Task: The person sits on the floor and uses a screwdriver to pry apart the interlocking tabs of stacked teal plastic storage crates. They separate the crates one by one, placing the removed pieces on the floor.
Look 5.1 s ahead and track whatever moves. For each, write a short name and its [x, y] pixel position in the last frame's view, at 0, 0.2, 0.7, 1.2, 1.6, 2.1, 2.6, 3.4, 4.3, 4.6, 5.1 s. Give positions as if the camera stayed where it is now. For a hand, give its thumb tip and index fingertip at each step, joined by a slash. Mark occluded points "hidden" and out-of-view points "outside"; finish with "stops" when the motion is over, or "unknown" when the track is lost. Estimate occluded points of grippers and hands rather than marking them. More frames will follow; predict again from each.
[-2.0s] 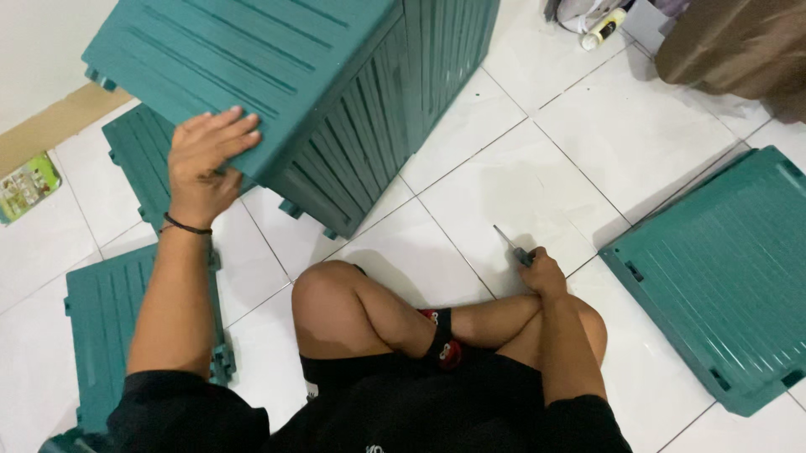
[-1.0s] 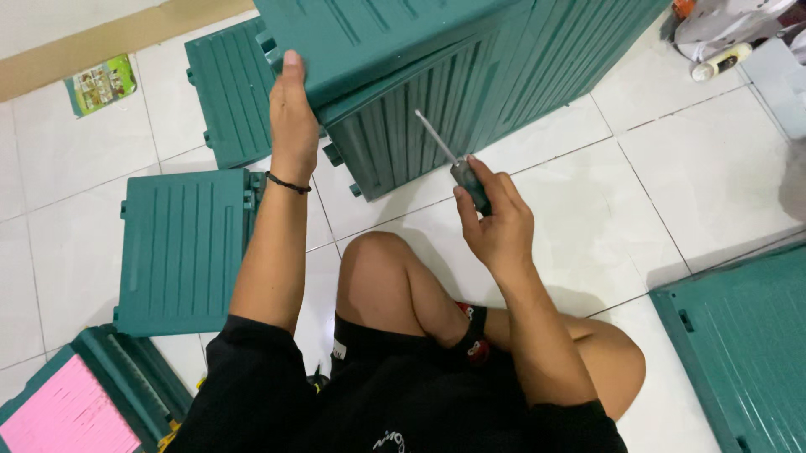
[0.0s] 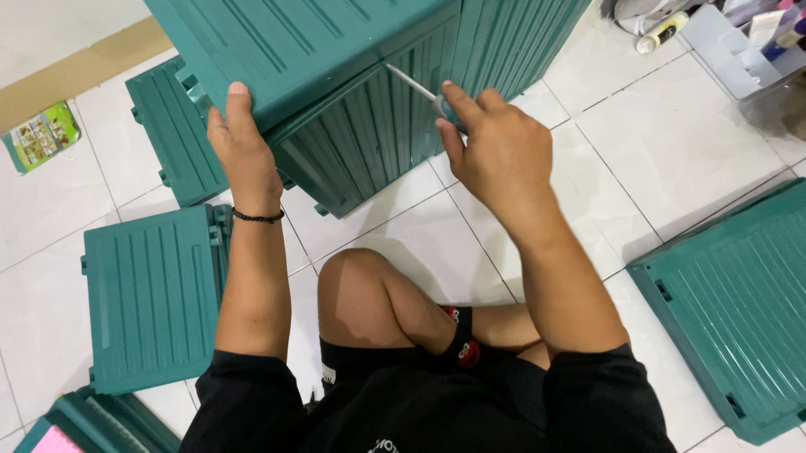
screwdriver with grey handle: [433, 99] [397, 114] [385, 104] [407, 88] [419, 82] [426, 83] [425, 92] [431, 72] [501, 60] outside outside
teal stacked crate assembly: [435, 82] [435, 82] [435, 82] [435, 82] [435, 82] [435, 82] [435, 82] [435, 72] [463, 40] [470, 33] [471, 33]
teal ribbed crate panel: [296, 31] [299, 34] [299, 27] [281, 18] [281, 19] [278, 13] [274, 15] [261, 9] [274, 19] [282, 6] [302, 1]
left hand: [233, 88]/[247, 101] [232, 89]/[247, 96] [237, 91]/[252, 107] [224, 88]/[237, 83] [220, 86]/[236, 76] [218, 81]/[236, 78] [215, 82]/[234, 75] [198, 81]/[223, 69] [180, 121]/[199, 114] [190, 103]/[196, 96] [191, 93]/[205, 97]
right hand: [439, 124]/[444, 89] [410, 128]/[419, 106] [388, 123]/[401, 103] [411, 106]/[426, 92] [424, 98]/[439, 82] [430, 105]/[450, 84] [431, 114]/[447, 94] [435, 103]/[439, 64] [510, 84]/[509, 48] outside [545, 20]/outside

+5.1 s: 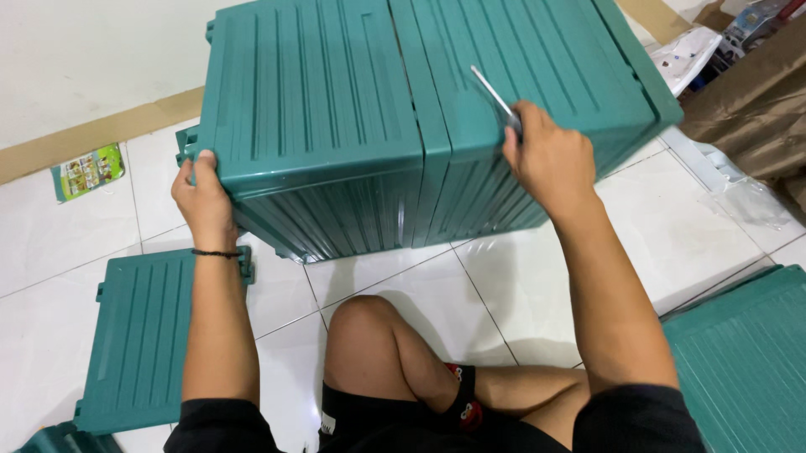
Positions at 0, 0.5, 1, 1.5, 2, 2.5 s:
screwdriver with grey handle: [505, 108] [514, 187] [446, 170] [414, 187] [430, 175] [447, 117]
teal stacked crate assembly: [447, 132] [459, 168] [451, 175] [453, 200] [449, 179] [449, 179]
teal ribbed crate panel: [312, 88] [324, 105] [322, 97] [328, 108] [320, 107] [327, 107]
left hand: [204, 153]/[216, 155] [192, 162]/[204, 155] [192, 152]/[206, 145] [193, 152]/[206, 143] [184, 156]/[202, 143] [189, 159]/[201, 147]
right hand: [509, 129]/[519, 108] [519, 211]/[527, 179] [469, 171]/[466, 163] [447, 165]/[454, 162] [457, 176]/[452, 168] [484, 125]/[479, 119]

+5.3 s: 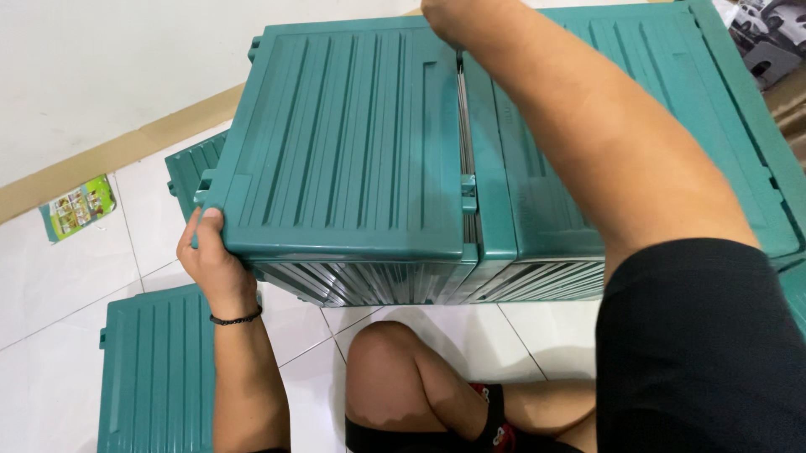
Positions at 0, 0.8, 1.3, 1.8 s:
screwdriver with grey handle: hidden [464, 30] [496, 70] [577, 169]
teal ribbed crate panel: [346, 136] [331, 139] [319, 128] [315, 135]
left hand: [209, 212]/[224, 195] [197, 218]/[212, 198] [190, 226]/[208, 199] [180, 232]/[202, 219]

